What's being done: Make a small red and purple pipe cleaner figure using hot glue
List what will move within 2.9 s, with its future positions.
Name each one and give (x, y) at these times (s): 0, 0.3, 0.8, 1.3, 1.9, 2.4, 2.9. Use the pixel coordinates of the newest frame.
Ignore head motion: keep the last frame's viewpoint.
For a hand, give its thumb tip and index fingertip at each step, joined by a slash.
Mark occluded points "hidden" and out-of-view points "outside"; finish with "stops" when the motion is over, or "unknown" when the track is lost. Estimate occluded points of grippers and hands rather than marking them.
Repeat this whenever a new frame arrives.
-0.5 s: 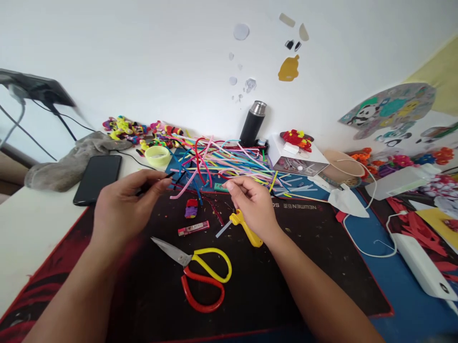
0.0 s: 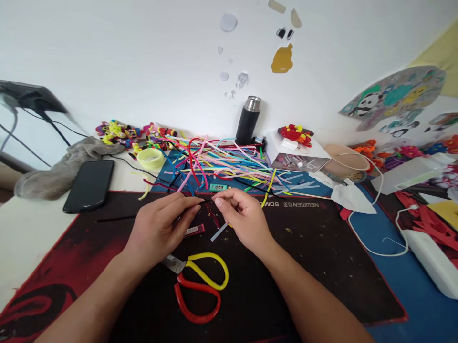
long black pipe cleaner: (154, 212) (156, 212) (157, 217) (148, 211) (147, 214) (147, 217) (110, 200)
right hand: (215, 198)/(213, 203) (211, 202)/(210, 207) (216, 203)/(211, 208) (212, 203)/(212, 205) (210, 204)/(212, 206) (215, 202)/(216, 207) (214, 209)/(210, 215)

